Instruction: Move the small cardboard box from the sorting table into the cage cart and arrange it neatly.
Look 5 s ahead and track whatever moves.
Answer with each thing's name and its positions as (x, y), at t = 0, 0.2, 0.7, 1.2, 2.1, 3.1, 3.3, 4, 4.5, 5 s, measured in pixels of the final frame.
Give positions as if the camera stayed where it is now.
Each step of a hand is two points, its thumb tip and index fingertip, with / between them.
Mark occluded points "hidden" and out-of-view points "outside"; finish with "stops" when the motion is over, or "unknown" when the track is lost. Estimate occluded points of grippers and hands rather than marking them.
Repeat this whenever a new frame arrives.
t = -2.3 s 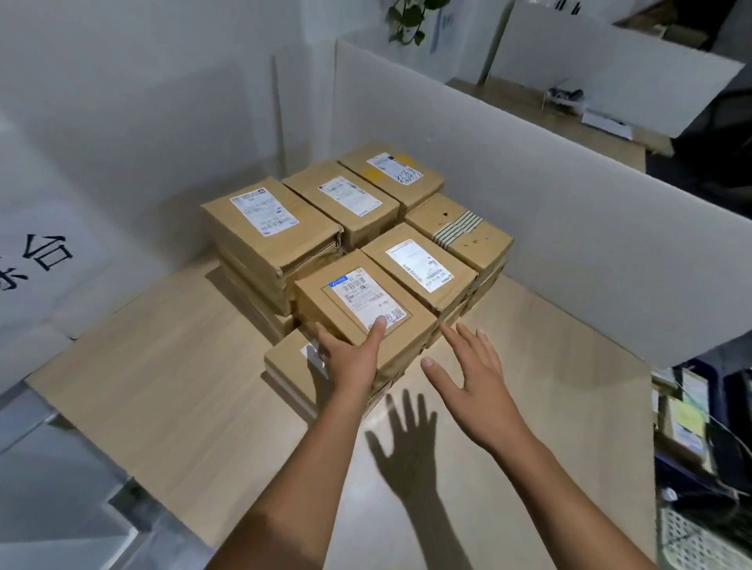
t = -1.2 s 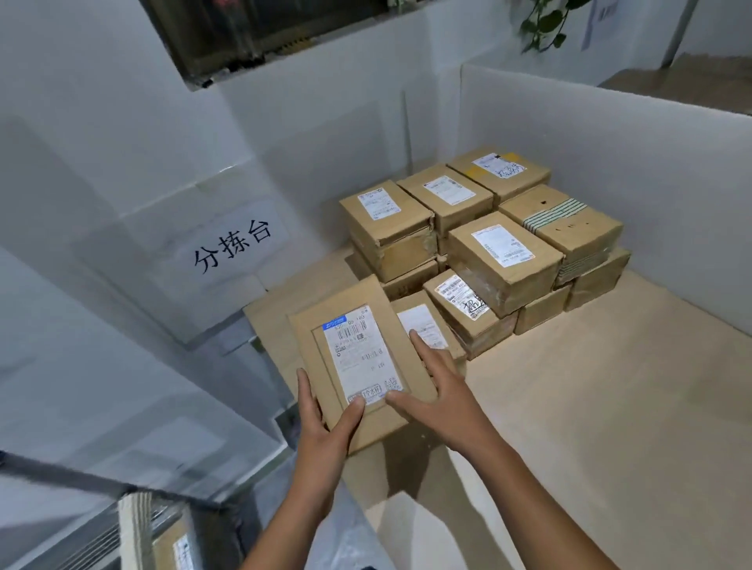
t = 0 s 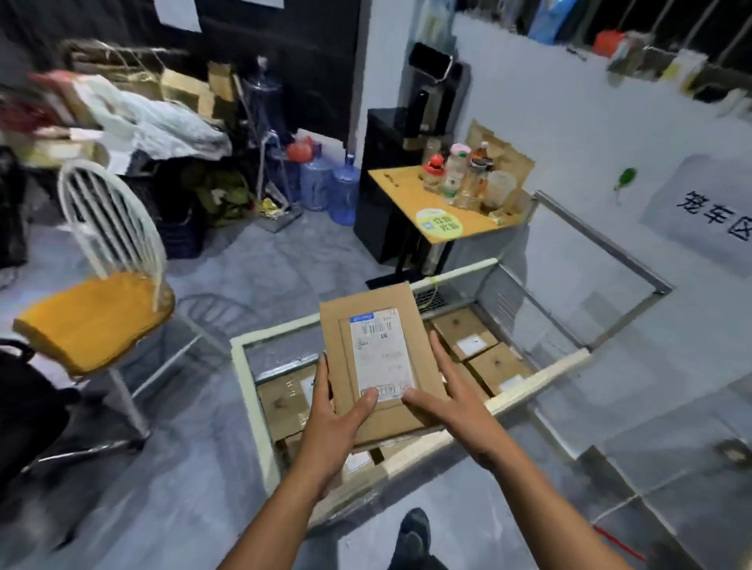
cardboard box with blue-marked label: (381, 361) (342, 360) (330, 356) (316, 384) (290, 397) (281, 396) stops
left hand: (378, 391)/(327, 346) (338, 383)/(285, 350) (334, 362)/(301, 342) (315, 385)/(290, 381) (307, 387)/(286, 380) (329, 377)/(300, 367) (344, 381)/(320, 359) (548, 415)/(526, 364) outside outside
right hand: (401, 392)/(433, 330) (358, 384)/(384, 324) (348, 357)/(357, 323) (329, 379)/(337, 356) (315, 383)/(311, 374) (354, 371)/(356, 358) (375, 371)/(381, 355) (604, 449)/(617, 425) outside outside

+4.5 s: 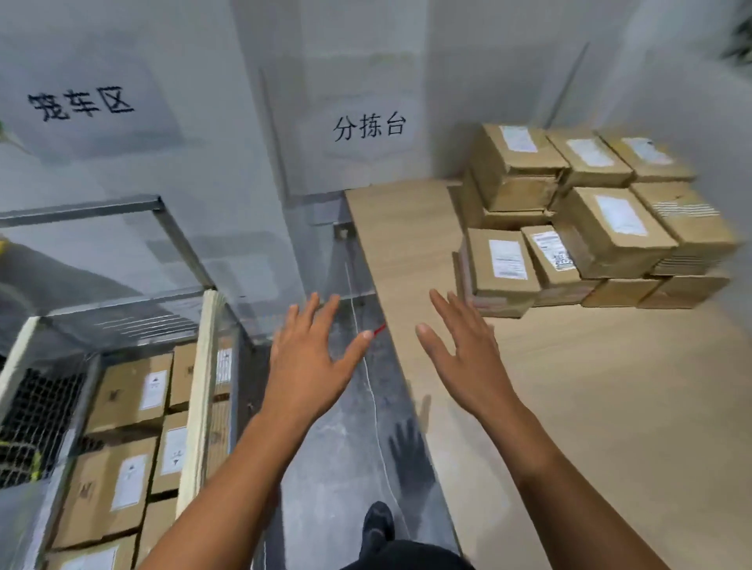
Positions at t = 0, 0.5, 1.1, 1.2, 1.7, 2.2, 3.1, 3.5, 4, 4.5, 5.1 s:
cardboard box with white barcode label: (501, 269) (501, 269) (501, 269) (499, 267) (489, 289) (445, 305) outside outside outside outside outside
left hand: (367, 331)/(334, 293) (494, 290)/(471, 265) (500, 256)/(474, 235) (507, 250)/(473, 236) (494, 279)/(465, 259) (447, 316)/(422, 286) outside outside outside outside outside
right hand: (425, 325)/(431, 288) (561, 310)/(574, 294) (536, 267)/(555, 264) (530, 264)/(549, 260) (509, 282)/(538, 279) (474, 310)/(496, 280) outside outside outside outside outside

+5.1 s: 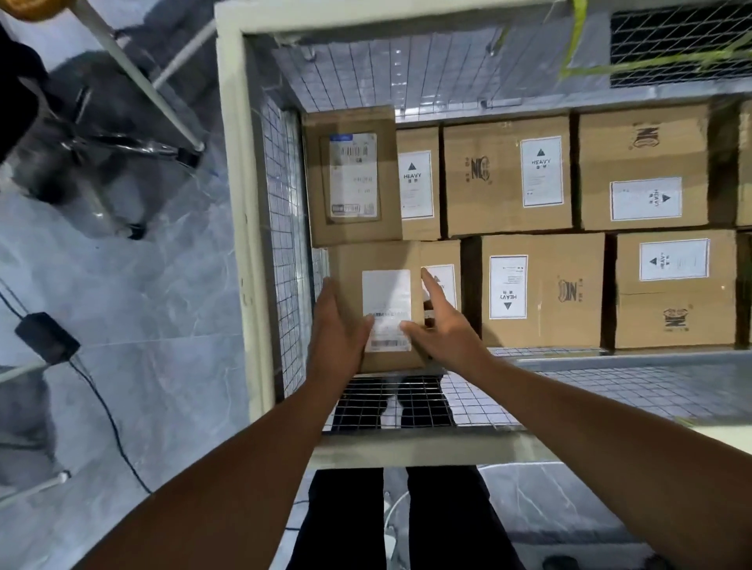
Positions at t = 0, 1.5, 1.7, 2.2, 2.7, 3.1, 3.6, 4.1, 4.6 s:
cardboard box with white barcode label: (378, 307) (315, 390) stops
left hand: (370, 313)/(329, 277) outside/(656, 356) unknown

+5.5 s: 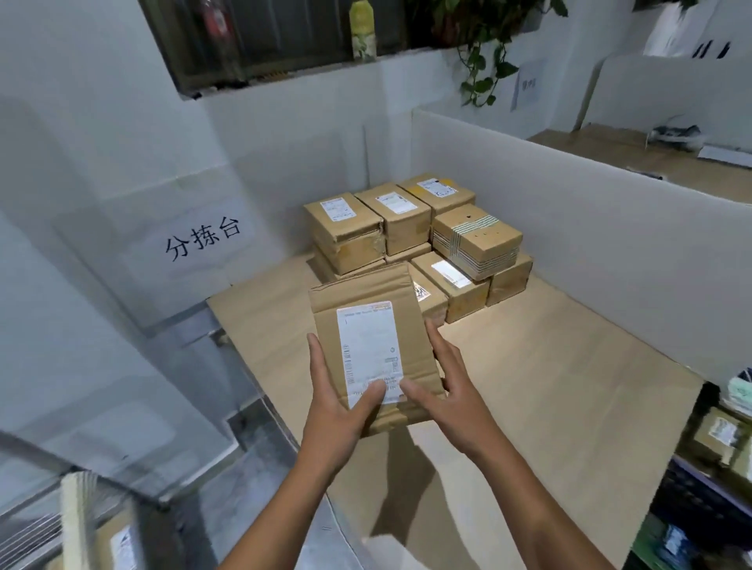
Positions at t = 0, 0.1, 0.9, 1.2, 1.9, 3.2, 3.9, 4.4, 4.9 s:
creased cardboard box with white label: (372, 349) (338, 359) outside hidden outside outside outside outside hidden
left hand: (387, 380)/(307, 329) (352, 388)/(263, 342) unknown
right hand: (400, 380)/(429, 318) (366, 391)/(393, 323) outside unknown

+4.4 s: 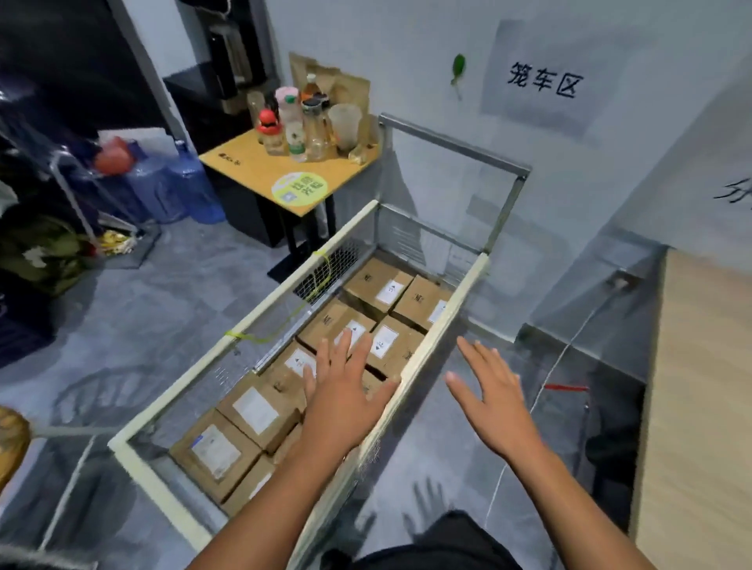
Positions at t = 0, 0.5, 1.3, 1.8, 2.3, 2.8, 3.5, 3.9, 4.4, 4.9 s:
cardboard box with green striped tape: outside outside outside outside outside outside outside outside outside (574, 303)
left hand: (394, 374)/(369, 330) (709, 352)/(658, 300) outside outside outside outside outside outside outside (570, 316)/(510, 261)
right hand: (452, 372)/(457, 338) (744, 372)/outside outside outside outside outside outside outside outside (590, 319)/(640, 272)

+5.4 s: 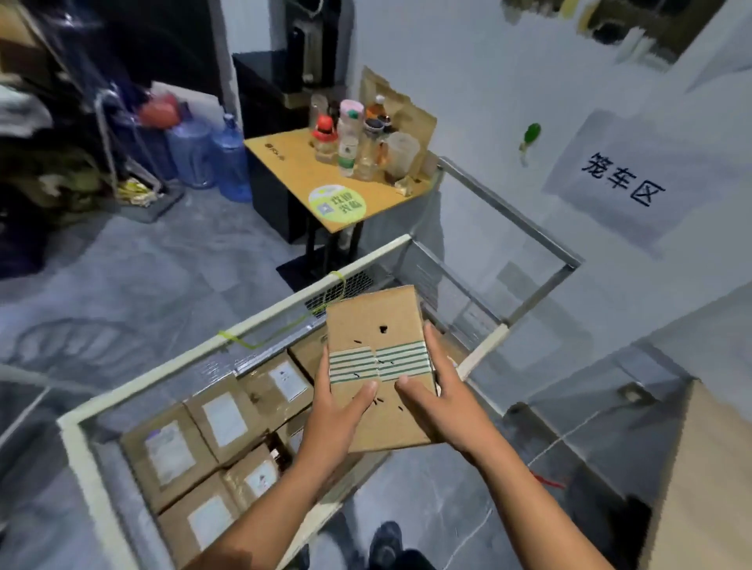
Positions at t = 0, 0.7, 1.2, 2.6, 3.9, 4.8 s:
cardboard box with green striped tape: (381, 367) (277, 433) (267, 470) (272, 520) hidden hidden
left hand: (378, 384)/(335, 341) (275, 430)/(237, 438) (263, 472)/(238, 474) (324, 396)/(295, 360) outside outside
right hand: (399, 375)/(427, 319) (288, 430)/(286, 397) (275, 473)/(276, 434) (370, 396)/(382, 362) outside outside

